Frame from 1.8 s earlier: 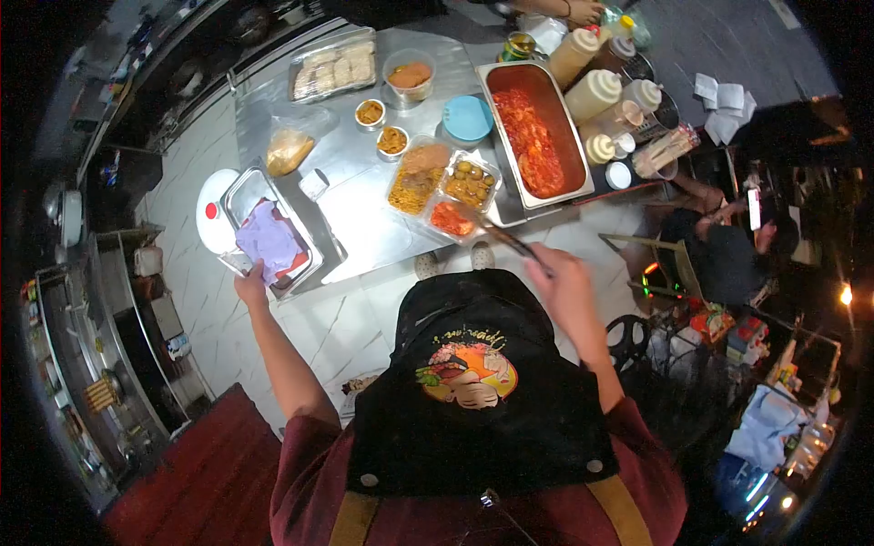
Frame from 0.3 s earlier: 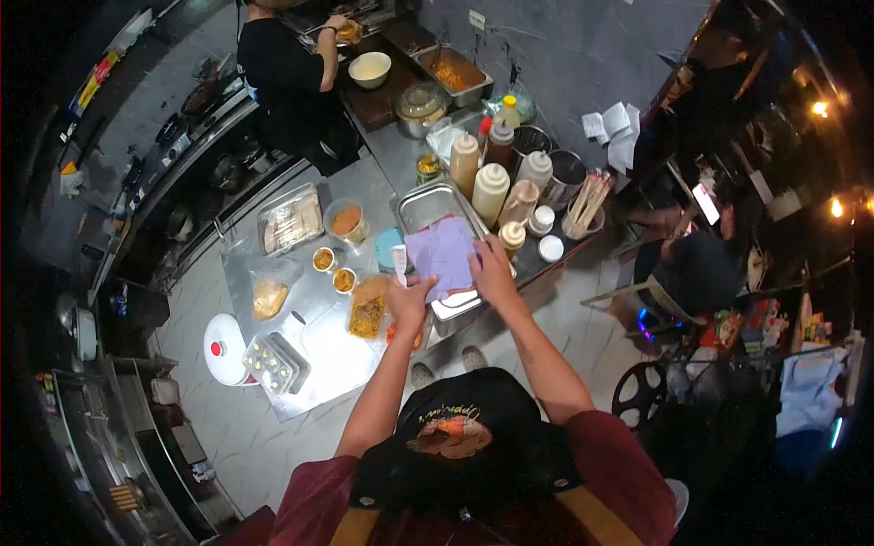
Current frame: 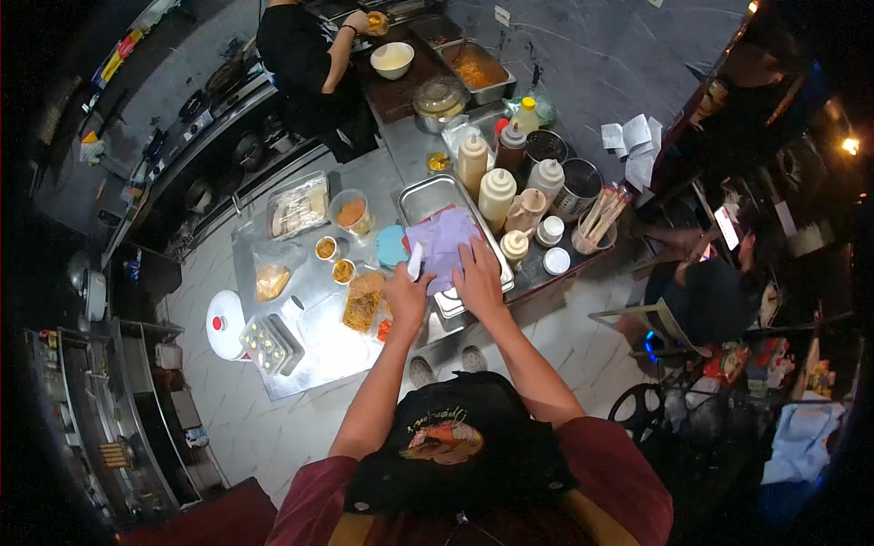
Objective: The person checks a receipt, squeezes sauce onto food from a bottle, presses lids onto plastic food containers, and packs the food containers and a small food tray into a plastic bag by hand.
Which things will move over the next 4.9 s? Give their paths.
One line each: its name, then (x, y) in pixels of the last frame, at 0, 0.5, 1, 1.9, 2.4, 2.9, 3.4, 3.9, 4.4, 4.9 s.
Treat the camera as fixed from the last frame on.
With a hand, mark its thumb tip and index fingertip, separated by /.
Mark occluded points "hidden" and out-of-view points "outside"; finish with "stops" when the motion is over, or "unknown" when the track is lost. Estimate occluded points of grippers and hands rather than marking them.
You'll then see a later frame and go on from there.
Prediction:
purple and red cloth: (445, 246) (446, 252) (444, 252) (366, 356) (257, 347) stops
long white paper receipt: (415, 259) (423, 264) (390, 337) (288, 418) (236, 426) (326, 382) (475, 385) (483, 370) (401, 400) (344, 416)
clear plastic container lid: hidden hidden hidden hidden (297, 344) hidden hidden hidden (352, 379) (341, 365)
left hand: (433, 274)/(412, 273) (438, 280)/(421, 274) (387, 345)/(397, 362) (286, 425)/(307, 433) (236, 434)/(251, 442) (313, 387)/(316, 396) (462, 377)/(461, 374) (476, 350)/(486, 353) (324, 372)/(309, 380) (335, 401)/(330, 405)
right hand: (456, 269)/(464, 247) (461, 277)/(466, 253) (443, 265)/(449, 245) (341, 344)/(349, 346) (253, 360)/(245, 343) (317, 394)/(320, 372) (492, 384)/(491, 378) (498, 380)/(494, 376) (401, 386)/(399, 384) (356, 376)/(362, 380)

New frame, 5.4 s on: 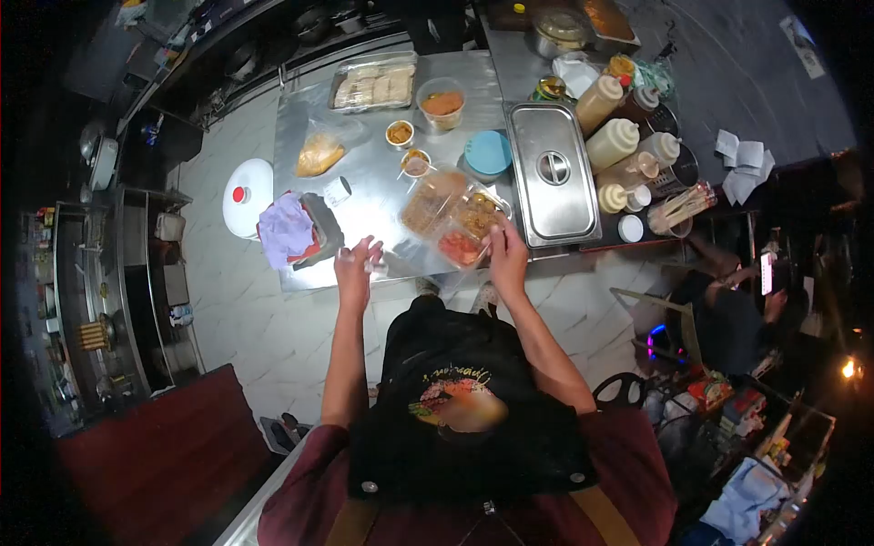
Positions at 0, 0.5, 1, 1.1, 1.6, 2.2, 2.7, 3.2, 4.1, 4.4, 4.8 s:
long white paper receipt: (367, 265) (381, 211) (379, 208) (380, 209) (385, 227) (389, 214) (371, 254) (376, 307) (318, 285) (315, 283) (335, 238)
clear plastic container lid: (444, 225) (455, 220) (454, 216) (454, 216) (454, 214) (457, 214) (434, 223) (367, 239) (355, 238) (346, 230) (347, 233)
compartment container with noodles and kimchi: (455, 218) (455, 218) (455, 218) (455, 218) (453, 216) (456, 216) (435, 226) (373, 242) (364, 239) stops
left hand: (364, 240)/(359, 250) (401, 215)/(384, 214) (398, 218)/(384, 208) (399, 218)/(384, 207) (400, 220)/(386, 208) (404, 218)/(396, 209) (381, 243)/(368, 238) (379, 289)/(363, 296) (332, 274)/(323, 280) (328, 276)/(317, 276) (332, 234)/(330, 236)
right hand: (495, 229)/(497, 216) (505, 224)/(517, 215) (505, 217)/(504, 221) (506, 214)/(502, 220) (511, 210)/(511, 214) (509, 210)/(507, 222) (483, 202)/(481, 221) (347, 197)/(368, 197) (339, 240)/(339, 205) (326, 237)/(318, 210) (342, 219)/(342, 190)

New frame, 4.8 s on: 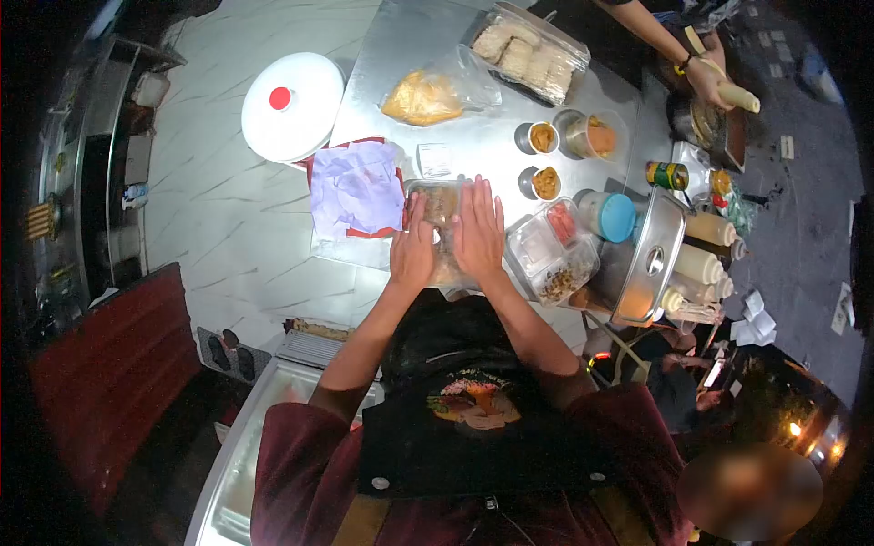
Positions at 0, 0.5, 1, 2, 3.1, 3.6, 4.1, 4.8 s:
long white paper receipt: (433, 236) (437, 237) (443, 244) (385, 252) (493, 245) (491, 253) (537, 214) (509, 241)
clear plastic container lid: (447, 232) (443, 233) (443, 226) (435, 222) (535, 249) (527, 247) (527, 260) (528, 260)
compartment container with noodles and kimchi: (447, 233) (447, 233) (447, 233) (442, 228) (546, 256) (536, 253) (536, 266) (535, 265)
left hand: (430, 229)/(425, 229) (436, 235)/(432, 231) (445, 242)/(439, 235) (402, 252)/(390, 249) (517, 246)/(500, 246) (507, 242)/(490, 235) (558, 232)/(538, 212) (526, 256)/(509, 245)
right hand: (453, 219)/(468, 183) (447, 236)/(467, 199) (452, 247)/(480, 205) (486, 217)/(487, 212) (595, 284)/(610, 269) (579, 295)/(581, 287) (581, 294)/(585, 291) (577, 310)/(574, 312)

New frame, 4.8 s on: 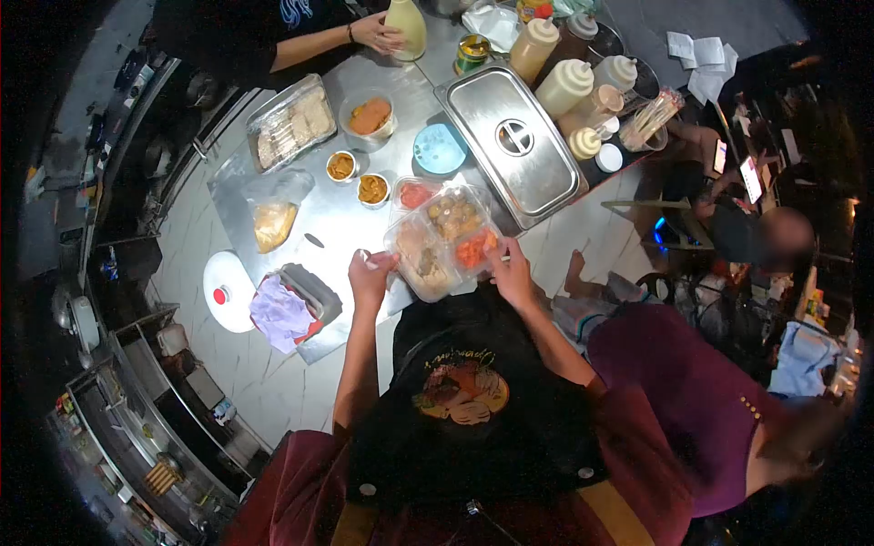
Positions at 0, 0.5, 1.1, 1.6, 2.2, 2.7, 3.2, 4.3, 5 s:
long white paper receipt: (371, 259) (370, 228) (363, 271) (358, 272) (351, 286) (331, 278) (413, 329) (331, 384) (261, 351)
clear plastic container lid: (442, 240) (442, 229) (430, 241) (419, 240) (410, 250) (433, 233) stops
compartment container with noodles and kimchi: (442, 242) (441, 231) (430, 243) (418, 242) (412, 251) (433, 234) stops
left hand: (396, 256)/(377, 261) (397, 224)/(373, 232) (383, 259)/(372, 269) (377, 265)/(363, 273) (371, 278)/(357, 284) (325, 268)/(340, 279) (395, 310)/(400, 308) (313, 380)/(327, 377) (254, 345)/(262, 344)
right hand: (488, 249)/(497, 248) (480, 242)/(485, 245) (474, 239)/(478, 246) (451, 253)/(455, 247) (464, 249)/(461, 240) (477, 246)/(476, 238) (692, 88)/(686, 94) (348, 278)/(345, 269) (320, 246)/(318, 233)

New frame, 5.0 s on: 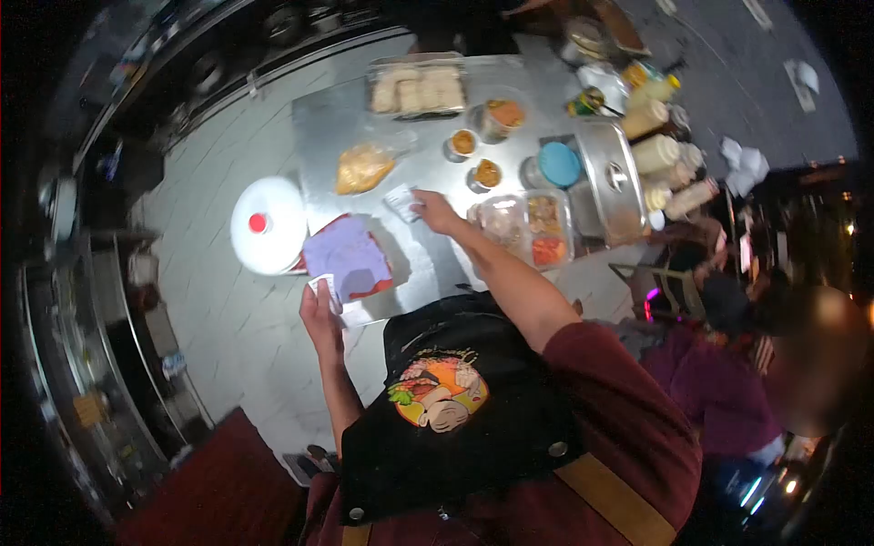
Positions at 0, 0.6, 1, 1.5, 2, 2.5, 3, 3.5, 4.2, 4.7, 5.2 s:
long white paper receipt: (325, 291) (475, 227) (436, 259) (488, 234) (484, 226) (499, 232) (488, 218) (464, 231) (461, 231) (414, 240) (411, 260)
clear plastic container lid: (524, 228) (530, 229) (528, 230) (560, 223) (560, 223) (560, 223) (560, 223) (529, 234) (530, 228) (519, 225) (502, 231)
compartment container with noodles and kimchi: (524, 229) (522, 233) (497, 246) stops
left hand: (320, 280)/(328, 283) (502, 234)/(478, 225) (454, 252)/(448, 254) (481, 220)/(470, 209) (476, 238)/(476, 237) (488, 240)/(485, 240) (485, 234)/(485, 232) (460, 238)/(456, 241) (456, 237)/(450, 238) (419, 247)/(417, 249) (420, 265)/(427, 278)
right hand: (409, 208)/(409, 196) (569, 228)/(574, 223) (547, 216)/(555, 206) (492, 236)/(491, 238) (503, 227)/(501, 214) (512, 209)/(510, 200) (522, 205)/(510, 204) (550, 245)/(568, 232) (501, 249)/(504, 212) (471, 247)/(468, 224) (451, 250)/(448, 240)

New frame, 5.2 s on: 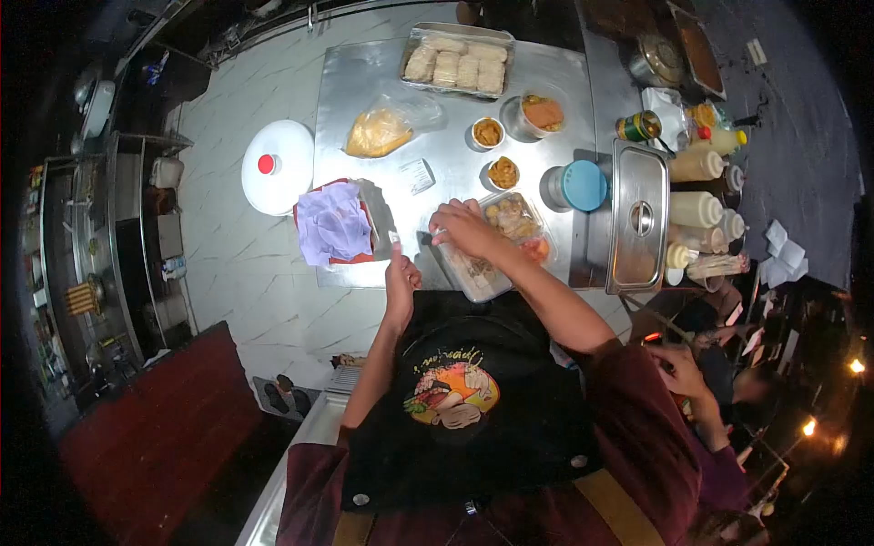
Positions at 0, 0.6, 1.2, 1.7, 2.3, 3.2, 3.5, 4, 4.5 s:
long white paper receipt: (395, 243) (413, 239) (410, 251) (403, 245) (415, 222) (280, 267) (284, 255) (293, 294) (370, 333)
clear plastic container lid: (490, 244) (489, 247) (491, 246) (489, 248) (485, 281) (342, 228) (353, 208) stops
dark brown sauce squeeze bottle: (724, 179) (724, 179) (724, 179) (724, 179) (724, 179) (724, 179) (724, 179) (724, 179) (747, 187)
left hand: (403, 251)/(406, 266) (444, 253)/(426, 245) (442, 252)/(423, 238) (427, 236)/(418, 243) (435, 231)/(425, 228) (303, 271)/(305, 263) (312, 250)/(308, 258) (318, 279)/(323, 284) (374, 305)/(378, 323)
right hand: (437, 245)/(437, 233) (443, 238)/(437, 231) (445, 241)/(439, 233) (441, 240)/(440, 231) (486, 282)/(485, 269) (363, 264)/(358, 255) (449, 239)/(445, 224) (733, 195)/(756, 180) (741, 197)/(754, 180)

